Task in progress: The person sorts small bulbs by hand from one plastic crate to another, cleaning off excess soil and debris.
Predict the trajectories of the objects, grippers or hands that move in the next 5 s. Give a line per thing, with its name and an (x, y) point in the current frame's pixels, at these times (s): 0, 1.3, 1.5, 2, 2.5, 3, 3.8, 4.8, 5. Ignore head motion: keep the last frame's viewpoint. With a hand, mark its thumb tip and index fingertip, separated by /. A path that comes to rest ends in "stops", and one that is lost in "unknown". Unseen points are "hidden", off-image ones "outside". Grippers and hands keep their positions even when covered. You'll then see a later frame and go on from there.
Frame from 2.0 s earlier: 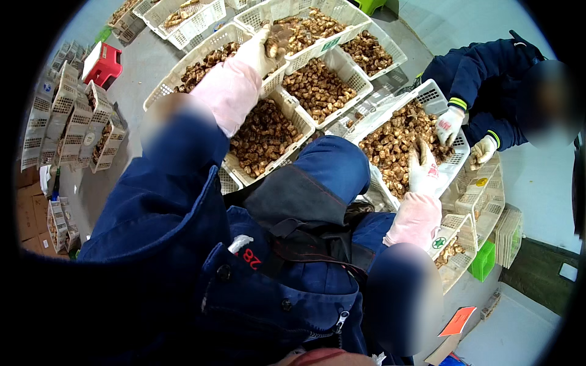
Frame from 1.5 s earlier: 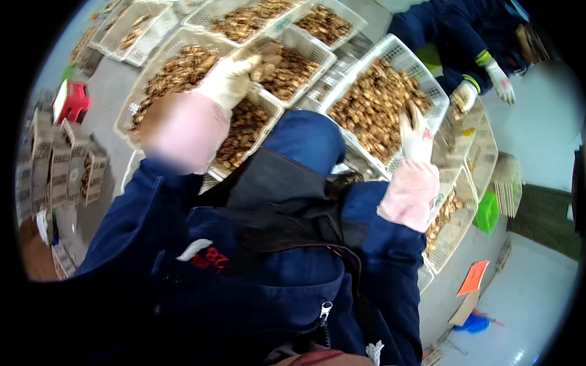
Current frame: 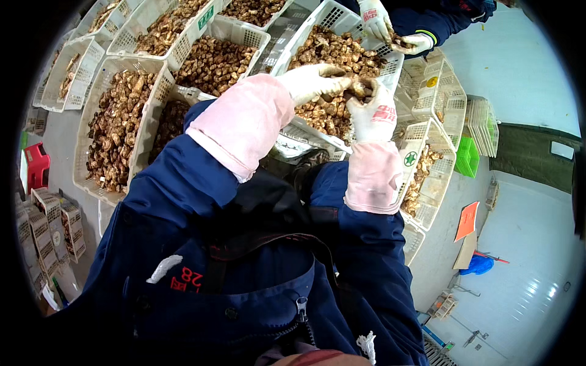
large plump brown and cream bulb: (359, 87) (341, 70) (340, 71) (321, 62) (315, 64) (176, 20) hidden hidden hidden
left hand: (347, 84)/(338, 71) (343, 86)/(346, 58) (343, 85)/(344, 58) (325, 79)/(329, 46) (322, 82)/(324, 48) (171, 7)/(174, 7) (322, 39)/(327, 37) (322, 44)/(325, 40) (327, 46)/(331, 41)
right hand: (350, 98)/(364, 83) (350, 89)/(352, 80) (349, 93)/(354, 78) (333, 82)/(341, 62) (333, 82)/(335, 74) (353, 79)/(350, 72) (331, 133)/(337, 119) (322, 113)/(330, 100) (321, 110)/(328, 100)

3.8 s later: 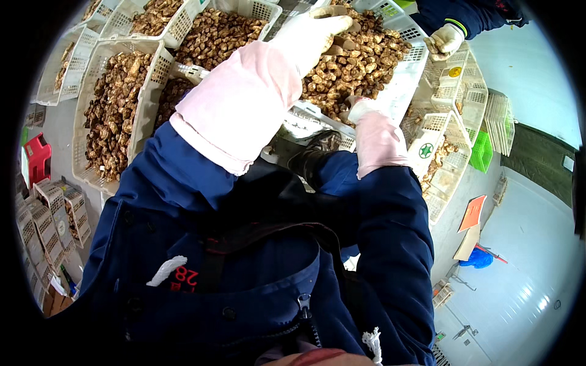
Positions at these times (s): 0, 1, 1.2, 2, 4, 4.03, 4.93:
elongated bulb with pale orange stem: hidden hidden hidden (375, 50) outside outside (307, 87)
left hand: (350, 19)/(355, 16) (348, 25)/(352, 20) (355, 27)/(359, 21) (370, 55)/(356, 38) (291, 6)/outside outside (311, 47)/(321, 43)
right hand: (348, 116)/(355, 102) (340, 95)/(349, 81) (338, 92)/(347, 81) (370, 61)/(381, 46) (377, 53)/(399, 33) (378, 52)/(399, 33) (389, 72)/(402, 61)

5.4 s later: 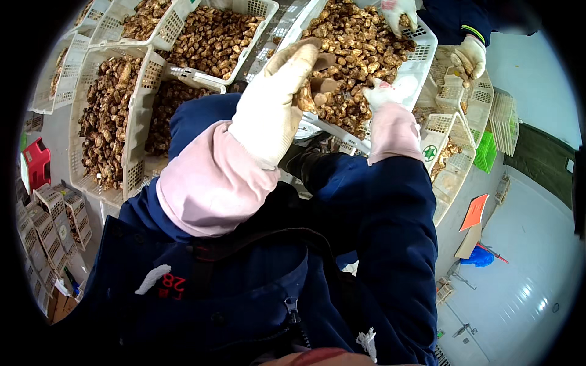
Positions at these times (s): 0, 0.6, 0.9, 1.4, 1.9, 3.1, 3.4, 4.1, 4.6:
elongated bulb with pale orange stem: (305, 96) (279, 95) (282, 96) (287, 101) (342, 78) (329, 52) (334, 68) (348, 88) hidden
small brown round-headed bulb: hidden hidden hidden hidden (369, 46) (356, 61) (367, 63) (378, 69) (352, 70)
left hand: (302, 50)/(317, 46) (257, 47)/(295, 47) (260, 51)/(295, 49) (273, 51)/(307, 51) (340, 83)/(341, 76) (333, 71)/(329, 66) (338, 86)/(328, 68) (342, 76)/(337, 51) (354, 94)/(332, 60)
right hand: (363, 87)/(372, 80) (366, 80)/(381, 69) (361, 85)/(370, 78) (367, 65)/(381, 60) (370, 56)/(353, 52) (367, 51)/(361, 48) (350, 76)/(353, 56) (362, 75)/(359, 61) (350, 85)/(362, 53)

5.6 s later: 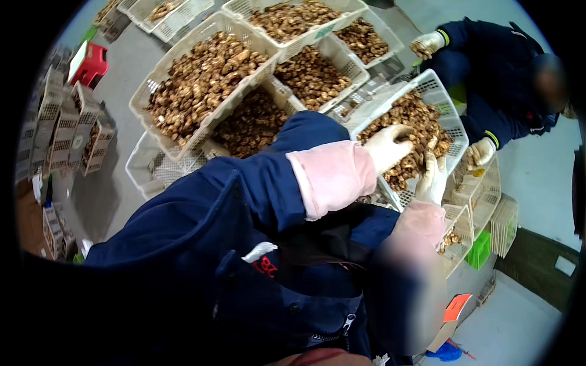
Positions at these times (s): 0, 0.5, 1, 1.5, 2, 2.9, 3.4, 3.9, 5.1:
elongated bulb with pale orange stem: hidden hidden (419, 140) (405, 119) (248, 101) (251, 95) (271, 35) (261, 75) hidden
small brown round-headed bulb: (409, 139) (422, 142) (403, 121) (384, 93) hidden hidden hidden hidden hidden
stubby dark brown bulb: hidden hidden hidden hidden (441, 136) (429, 144) (425, 141) (424, 143) (416, 158)
left hand: (413, 145)/(409, 128) (432, 158)/(428, 150) (413, 127)/(426, 133) (396, 97)/(411, 102) (244, 106)/(255, 95) (253, 103)/(260, 94) (275, 38)/(274, 34) (265, 84)/(273, 71) (285, 19)/(280, 13)
right hand: (428, 153)/(433, 142) (409, 158)/(421, 138) (404, 156)/(431, 142) (450, 153)/(445, 135) (443, 141)/(446, 129) (425, 146)/(433, 136) (427, 147)/(433, 135) (425, 145)/(433, 132) (419, 164)/(422, 152)

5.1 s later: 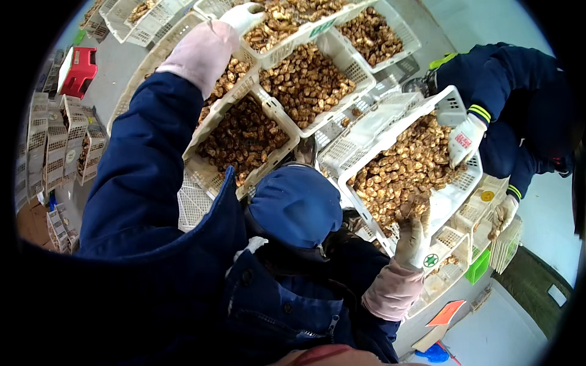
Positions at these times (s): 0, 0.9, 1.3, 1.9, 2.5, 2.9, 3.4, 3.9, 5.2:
elongated bulb with pale orange stem: hidden hidden (222, 81) (179, 106) hidden hidden hidden hidden hidden
stubby dark brown bulb: (414, 207) (407, 192) (405, 176) (415, 185) (437, 238) (425, 228) (413, 216) (448, 263) hidden
left hand: (265, 16)/(260, 8) (276, 13)/(280, 11) (236, 99)/(262, 70) (190, 121)/(204, 94) (157, 74)/(148, 70) (365, 204)/(379, 163) (402, 240)/(423, 214) (397, 198)/(402, 172) (422, 162)/(434, 159)
right hand: (416, 217)/(424, 198) (407, 207)/(414, 188) (402, 188)/(412, 165) (411, 198)/(428, 175) (426, 247)/(454, 223) (418, 240)/(434, 218) (405, 232)/(415, 213) (442, 276)/(446, 256) (411, 286)/(422, 279)

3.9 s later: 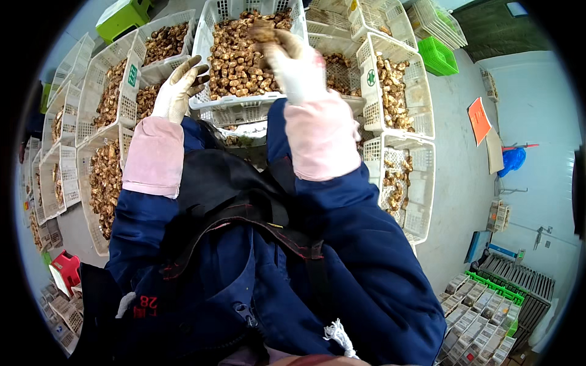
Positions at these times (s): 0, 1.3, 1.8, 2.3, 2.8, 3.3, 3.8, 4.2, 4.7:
oblong golden brown bulb: hidden hidden hidden (228, 49) (203, 52) (205, 65) (210, 65) (213, 62) (206, 62)
left hand: (193, 67)/(198, 59) (174, 45)/(184, 36) (179, 46)/(188, 37) (216, 49)/(223, 45) (187, 38)/(200, 32) (200, 43)/(208, 39) (205, 40)/(215, 37) (209, 40)/(219, 37) (200, 39)/(209, 36)
right hand: (267, 40)/(264, 36) (352, 99)/(358, 87) (278, 83)/(283, 75) (250, 42)/(256, 20) (283, 95)/(287, 87) (260, 50)/(257, 42) (270, 64)/(271, 58) (299, 93)/(299, 84) (297, 93)/(298, 83)

